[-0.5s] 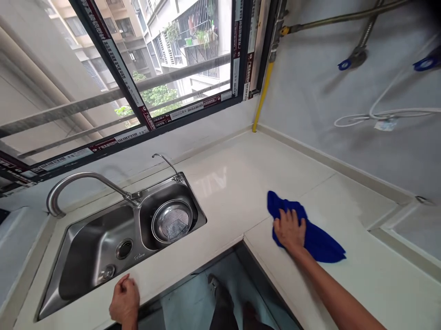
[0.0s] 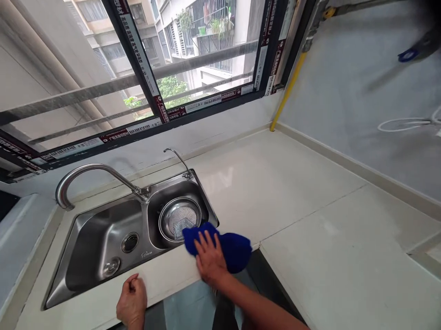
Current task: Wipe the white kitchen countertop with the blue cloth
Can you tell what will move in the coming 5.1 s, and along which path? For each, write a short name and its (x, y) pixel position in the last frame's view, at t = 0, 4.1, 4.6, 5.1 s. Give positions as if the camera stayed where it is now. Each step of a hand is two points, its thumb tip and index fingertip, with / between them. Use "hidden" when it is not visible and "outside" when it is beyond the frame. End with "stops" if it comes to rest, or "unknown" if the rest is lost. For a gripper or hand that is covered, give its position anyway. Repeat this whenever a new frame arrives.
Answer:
blue cloth: (219, 247) (219, 192) (236, 205) (216, 177)
right hand: (195, 258)/(194, 241) (206, 202)/(202, 197) (223, 211)/(215, 202) (201, 178)/(201, 171)

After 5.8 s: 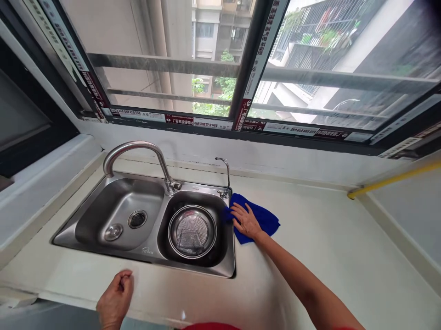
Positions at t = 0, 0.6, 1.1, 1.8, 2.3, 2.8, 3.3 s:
blue cloth: (253, 218) (259, 284) (265, 219) (252, 200) (246, 222) (254, 280) (206, 275)
right hand: (235, 219)/(230, 214) (247, 295)/(233, 278) (249, 212)/(249, 202) (239, 196)/(240, 188) (229, 225)/(226, 222) (235, 287)/(227, 276) (188, 289)/(182, 269)

